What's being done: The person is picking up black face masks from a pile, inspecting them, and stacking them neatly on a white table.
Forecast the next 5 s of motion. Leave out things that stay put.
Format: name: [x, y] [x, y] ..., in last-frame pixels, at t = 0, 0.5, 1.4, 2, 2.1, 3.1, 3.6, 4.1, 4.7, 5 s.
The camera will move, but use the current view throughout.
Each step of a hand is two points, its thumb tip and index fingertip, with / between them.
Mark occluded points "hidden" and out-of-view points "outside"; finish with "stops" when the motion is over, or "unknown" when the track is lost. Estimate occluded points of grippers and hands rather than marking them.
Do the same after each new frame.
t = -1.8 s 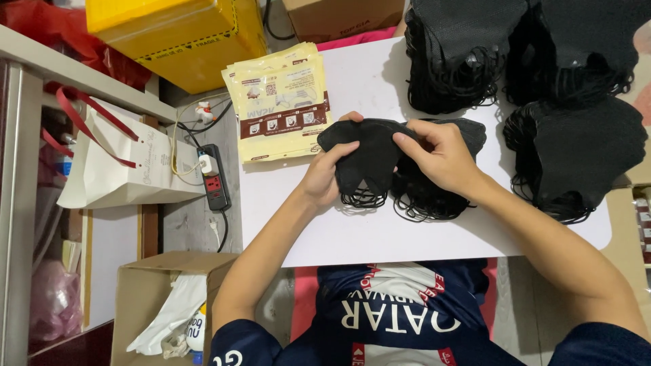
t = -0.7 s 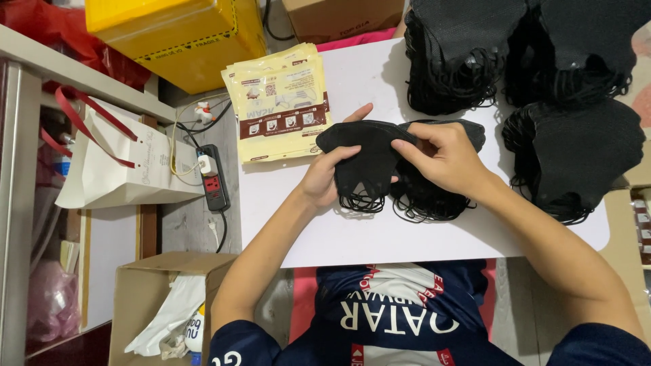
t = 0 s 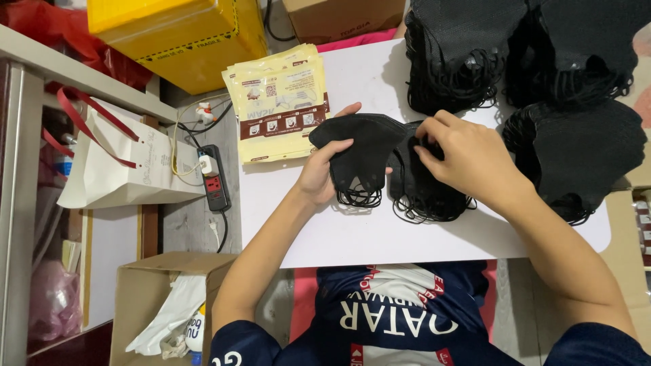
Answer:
small stack of black face masks: [359, 151] [359, 151] [356, 150] [363, 151] [364, 162] stops
black face mask: [427, 171] [427, 168] [425, 168] [399, 195] [369, 179] [367, 166] hidden hidden hidden hidden
left hand: [353, 141]/[361, 103] [353, 142]/[361, 104] [350, 139]/[358, 106] [356, 142]/[363, 116] [361, 147]/[374, 126] [362, 147]/[375, 129] [356, 144]/[362, 127] [356, 143]/[368, 119] [356, 142]/[367, 125] [356, 143]/[365, 106]
right hand: [424, 150]/[424, 139] [433, 159]/[433, 129] [428, 138]/[432, 141] [410, 170]/[406, 175] [391, 169]/[385, 169] [396, 137]/[409, 115] [398, 141]/[411, 158] stops

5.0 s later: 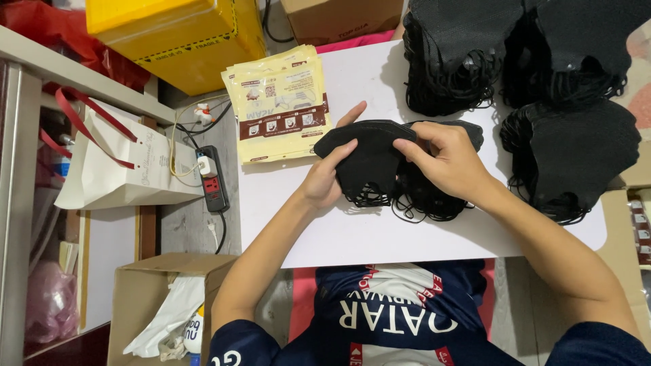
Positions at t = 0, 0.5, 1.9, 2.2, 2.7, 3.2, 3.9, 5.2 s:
small stack of black face masks: [366, 159] [368, 158] [363, 147] [364, 147] [361, 145] [358, 143] [366, 162] [365, 162]
black face mask: hidden [431, 172] [431, 172] [431, 165] [430, 163] [431, 161] [374, 164] [367, 164]
left hand: [356, 142]/[364, 106] [360, 147]/[366, 107] [355, 134]/[357, 101] [355, 136]/[357, 103] [353, 134]/[356, 102] [348, 131]/[351, 103] [341, 130]/[381, 125] [352, 142]/[369, 121]
right hand: [398, 140]/[410, 157] [400, 138]/[410, 156] [439, 156]/[435, 125] [441, 153]/[438, 129] [437, 137]/[427, 134] [448, 126]/[436, 134] [397, 143]/[402, 140] [398, 143]/[407, 150]

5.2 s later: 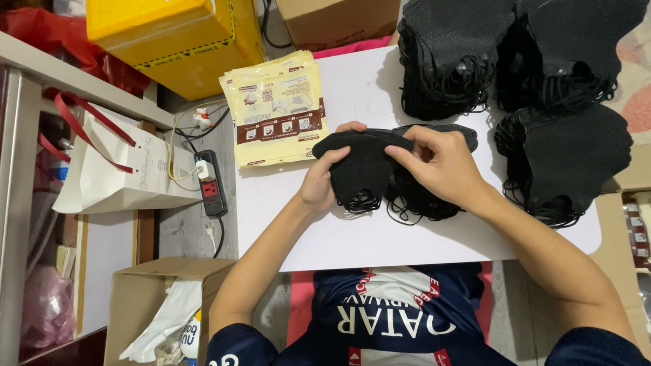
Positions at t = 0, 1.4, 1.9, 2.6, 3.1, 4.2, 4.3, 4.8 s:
left hand: [348, 147]/[364, 126] [351, 148]/[365, 126] [356, 146]/[371, 122] [352, 142]/[357, 106] [350, 142]/[356, 113] stops
right hand: [393, 147]/[402, 155] [393, 147]/[400, 157] [397, 143]/[406, 160] [415, 129]/[420, 136] [427, 155]/[421, 132] [424, 146]/[424, 142] [424, 143]/[424, 140] [419, 132]/[423, 137]

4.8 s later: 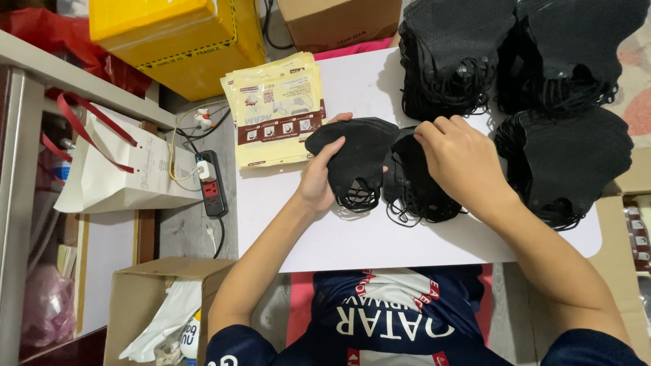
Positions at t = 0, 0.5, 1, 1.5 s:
small stack of black face masks: [356, 158] [358, 157] [364, 171] [364, 174]
black face mask: [420, 171] [407, 197] [367, 174] [367, 173]
left hand: [345, 137]/[353, 114] [348, 138]/[357, 118] [360, 149]/[375, 131] [316, 142]/[380, 134]
right hand: [420, 134]/[424, 139] [413, 165]/[396, 165] [390, 158]/[395, 152] [390, 153]/[412, 165]

